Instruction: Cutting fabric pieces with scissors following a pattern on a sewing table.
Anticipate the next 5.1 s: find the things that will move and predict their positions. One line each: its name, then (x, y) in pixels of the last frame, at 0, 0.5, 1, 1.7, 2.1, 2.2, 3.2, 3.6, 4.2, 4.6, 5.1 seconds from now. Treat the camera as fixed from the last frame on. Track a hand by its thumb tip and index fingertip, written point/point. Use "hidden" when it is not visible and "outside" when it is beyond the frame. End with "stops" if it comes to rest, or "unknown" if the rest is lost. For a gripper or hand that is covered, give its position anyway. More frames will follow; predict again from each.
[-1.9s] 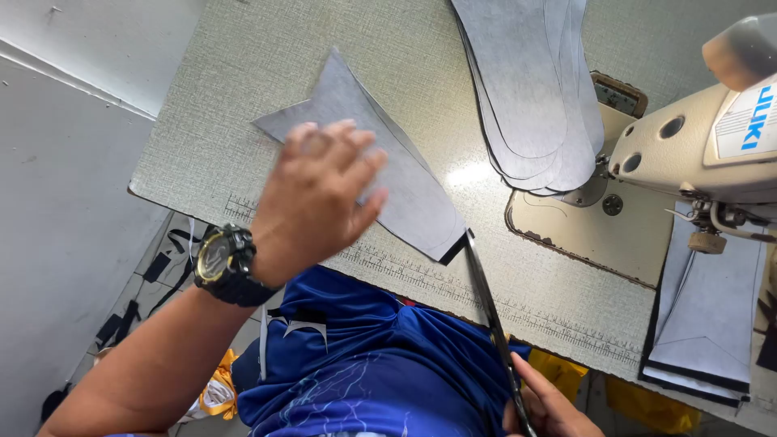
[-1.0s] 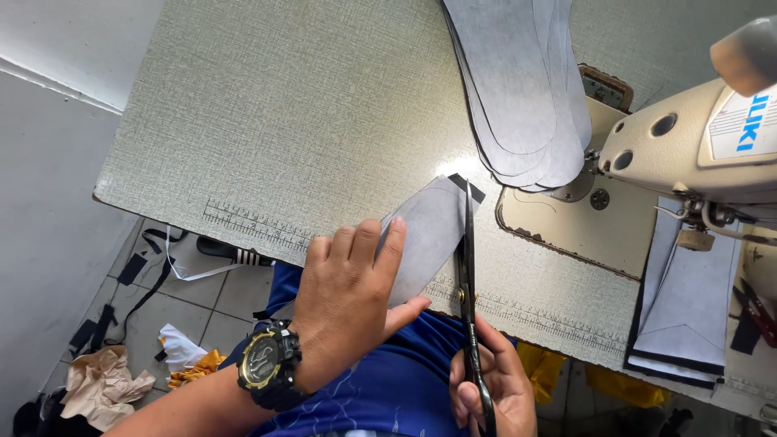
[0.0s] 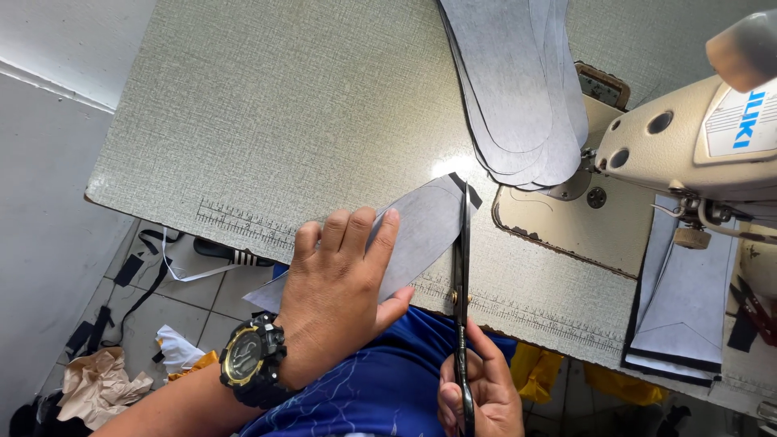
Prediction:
large black scissors: (463, 311) (470, 312) (473, 316) (472, 319) (472, 322) (471, 323) (465, 328) (464, 328) (462, 335) stops
gray fabric piece with black backing: (364, 265) (355, 260) (349, 260) (344, 253) (343, 241) (344, 235) (337, 187) (347, 188) (362, 196) stops
left hand: (411, 294)/(392, 216) (393, 298)/(397, 224) (404, 304)/(397, 223) (408, 306)/(400, 227) (407, 296)/(404, 221) (410, 293)/(403, 218) (400, 255)/(398, 198) (402, 264)/(396, 192) (396, 273)/(384, 176) stops
right hand: (446, 387)/(471, 318) (461, 390)/(479, 320) (466, 401)/(483, 327) (471, 409)/(483, 334) (470, 411)/(486, 337) (468, 415)/(485, 338) (472, 424)/(482, 344) (472, 425)/(479, 345) (494, 428)/(472, 348) (472, 419)/(472, 340) (459, 416)/(469, 343)

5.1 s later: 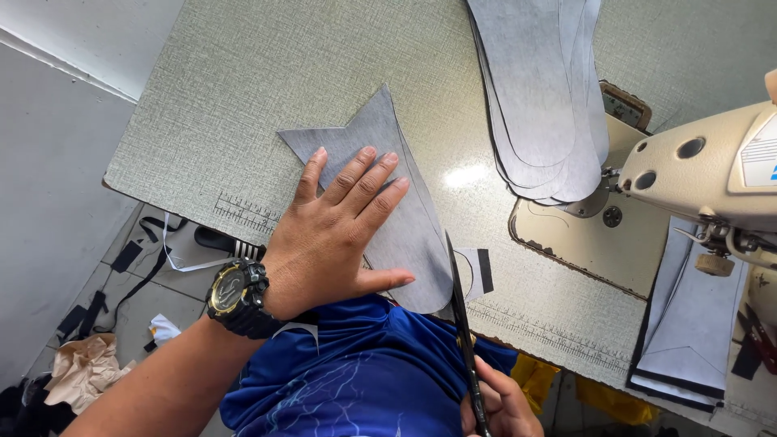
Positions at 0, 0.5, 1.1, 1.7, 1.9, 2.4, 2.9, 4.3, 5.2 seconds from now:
gray fabric piece with black backing: (386, 204) (387, 204) (387, 217) (387, 217) (390, 223) (396, 244) (400, 271) (400, 279) (396, 286)
left hand: (412, 280)/(405, 184) (412, 281)/(405, 185) (410, 295)/(411, 198) (409, 295)/(410, 196) (413, 303)/(412, 204) (410, 326)/(417, 221) (404, 319)/(421, 246) (398, 340)/(431, 288) (390, 360)/(431, 308)
right hand: (463, 427)/(475, 354) (464, 432)/(479, 360) (480, 432)/(485, 350) (467, 433)/(481, 351) (468, 428)/(481, 354) (466, 424)/(479, 350) (462, 423)/(471, 347) (450, 416)/(466, 339) (447, 407)/(464, 332)

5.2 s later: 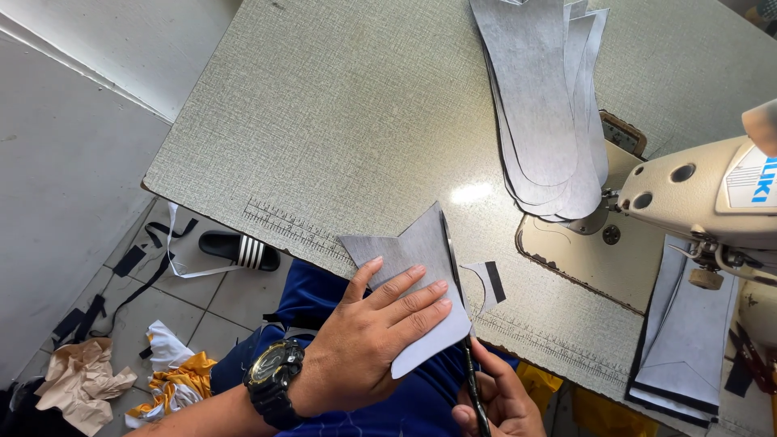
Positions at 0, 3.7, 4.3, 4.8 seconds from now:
gray fabric piece with black backing: (415, 289) (541, 104) stops
gray fabric piece with black backing: (690, 330) (209, 131) (385, 171) (367, 196)
left hand: (407, 360)/(448, 311) (199, 178)/(208, 135) (428, 230)/(445, 202) (430, 236)/(440, 205)

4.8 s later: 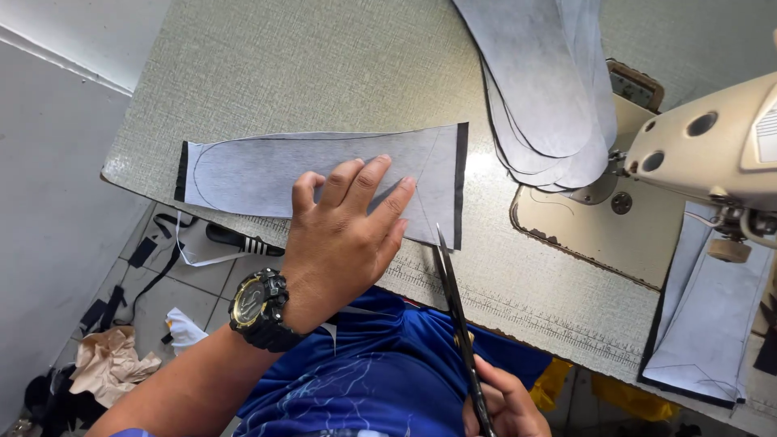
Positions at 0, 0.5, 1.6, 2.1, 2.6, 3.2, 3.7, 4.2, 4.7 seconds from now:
large black scissors: (463, 337) (457, 325) (455, 320) (459, 322) (460, 319) (460, 316) (457, 314) (457, 313) (464, 313)
gray fabric piece with black backing: (325, 180) (322, 188) (327, 200) (333, 203) (376, 263) (373, 276) (372, 277) stops
left hand: (403, 220)/(411, 186) (400, 225)/(406, 192) (401, 239)/(406, 202) (414, 280)/(405, 192) (399, 312)/(409, 240) (396, 326)/(408, 251) (390, 325)/(408, 254) (386, 323)/(407, 254) (381, 324)/(402, 252)
right hand: (474, 426)/(474, 355) (456, 425)/(473, 343) (453, 417)/(471, 339) (469, 421)/(474, 340) (458, 414)/(470, 334) (445, 410)/(468, 334) (447, 401)/(465, 323) (440, 400)/(467, 326) (458, 394)/(474, 319)

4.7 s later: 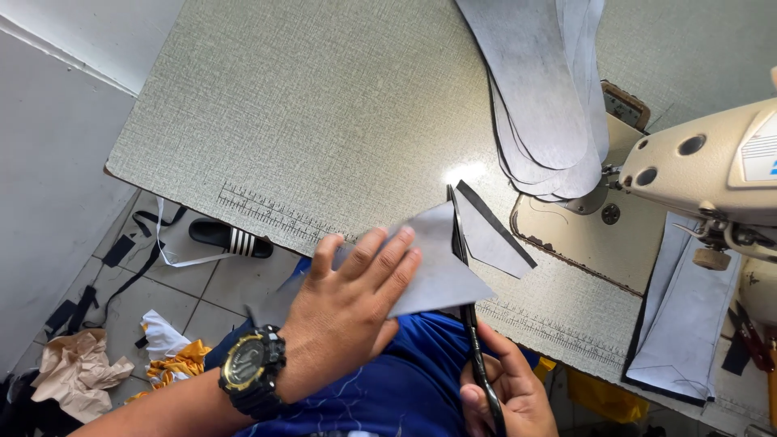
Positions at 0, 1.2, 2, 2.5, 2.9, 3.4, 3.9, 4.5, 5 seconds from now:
large black scissors: (469, 313) (475, 360) (470, 348) (466, 339) (463, 335) (460, 330) (467, 337) (462, 332) (466, 329)
gray fabric piece with black backing: (379, 279) (372, 126) (403, 162) (400, 165) (402, 174) (403, 191) (405, 194) (404, 199) (413, 215)
triangular gray fabric offcut with black edge: (492, 233) (396, 327) (347, 359) stops
left hand: (390, 323)/(415, 253) (426, 223)/(396, 218) (416, 221)/(412, 176) (417, 225)/(409, 179) (419, 234)/(413, 190) (418, 246)/(416, 205) (415, 245)/(415, 210) (416, 253)/(417, 216) (416, 244)/(420, 197)
right hand: (464, 391)/(477, 319) (515, 436)/(496, 391) unknown

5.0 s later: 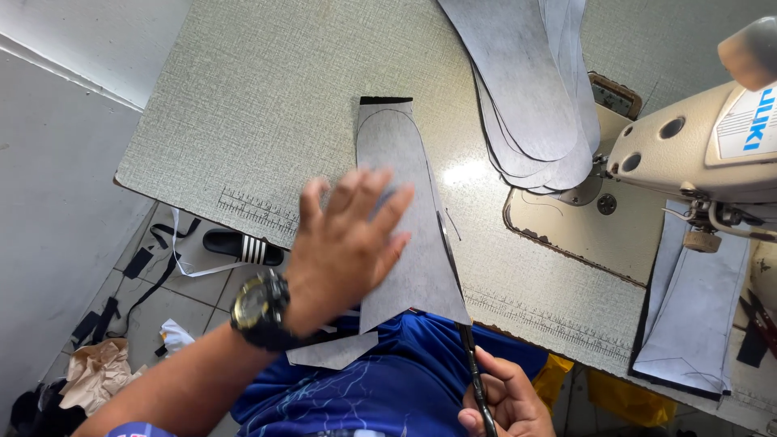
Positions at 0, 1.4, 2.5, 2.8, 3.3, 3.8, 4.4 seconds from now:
large black scissors: (466, 325) (460, 306) (466, 304) (468, 311) (475, 321) (472, 313) (469, 315)
gray fabric piece with black backing: (403, 212) (410, 278) (396, 270) (380, 277) (357, 266) (348, 264) (340, 243)
left hand: (409, 240)/(409, 195) (420, 298)/(424, 237) (412, 309)/(417, 262) (423, 312)/(424, 251) (399, 303)/(423, 258) (403, 289)/(414, 274) (407, 282)/(421, 265)
right hand: (460, 415)/(478, 349) (448, 388)/(467, 327) (459, 386)/(474, 326) (463, 397)/(479, 331) (476, 421)/(492, 352) (479, 409)/(488, 341) (474, 411)/(483, 343)

